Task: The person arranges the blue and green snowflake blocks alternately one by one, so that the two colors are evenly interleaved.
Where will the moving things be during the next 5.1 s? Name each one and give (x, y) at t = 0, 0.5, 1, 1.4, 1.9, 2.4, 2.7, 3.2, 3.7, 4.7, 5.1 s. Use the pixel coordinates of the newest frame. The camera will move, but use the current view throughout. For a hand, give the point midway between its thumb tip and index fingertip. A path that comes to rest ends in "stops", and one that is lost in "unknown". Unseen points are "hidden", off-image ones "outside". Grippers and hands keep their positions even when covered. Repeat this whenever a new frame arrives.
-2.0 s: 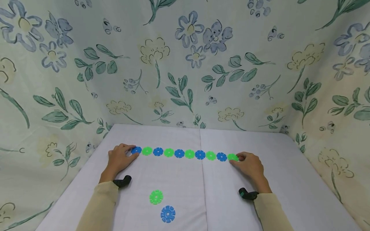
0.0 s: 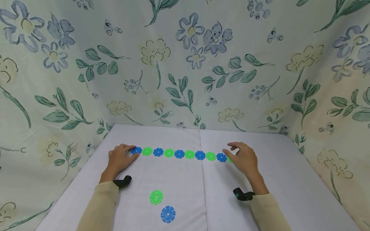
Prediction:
right hand: (229, 149) (213, 147) (197, 157) (186, 169) (175, 189) (172, 207) (172, 211) (172, 216) stops

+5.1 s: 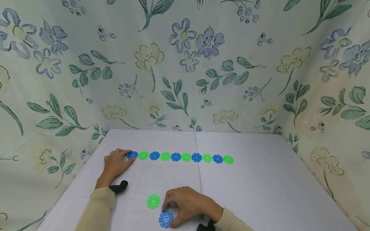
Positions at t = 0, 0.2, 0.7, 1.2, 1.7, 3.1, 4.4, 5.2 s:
blue snowflake block: (166, 219) (167, 219) (168, 214) (174, 195) (187, 173) (238, 145) (241, 156) (240, 158)
right hand: (168, 220) (169, 220) (170, 216) (177, 198) (191, 176) (243, 146) (245, 158) (244, 161)

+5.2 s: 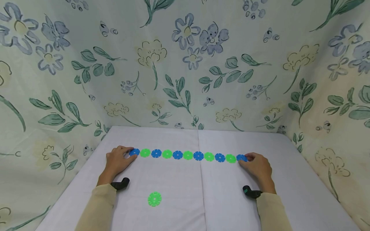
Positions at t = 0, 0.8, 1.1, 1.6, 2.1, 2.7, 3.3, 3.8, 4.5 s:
right hand: (247, 160) (246, 161) (246, 160) (246, 153) (235, 146) (208, 142) (189, 144) (174, 155) (159, 176)

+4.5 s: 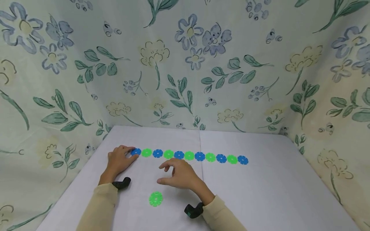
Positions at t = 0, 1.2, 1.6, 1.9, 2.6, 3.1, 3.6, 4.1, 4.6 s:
green snowflake block: (156, 199) (156, 199) (155, 199) (155, 200) (156, 200) (156, 200) (156, 199) (157, 193) (169, 178)
right hand: (161, 176) (158, 199) (158, 201) (158, 201) (158, 202) (158, 202) (157, 201) (160, 195) (172, 180)

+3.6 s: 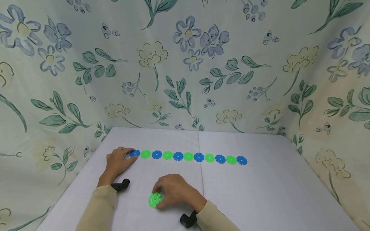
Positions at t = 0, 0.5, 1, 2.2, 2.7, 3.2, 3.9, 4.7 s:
green snowflake block: (155, 200) (156, 195) (169, 179) (214, 151) (238, 144) (251, 149) (255, 156) hidden
right hand: (156, 202) (159, 196) (171, 181) (218, 152) (243, 145) (256, 149) (260, 158) unknown

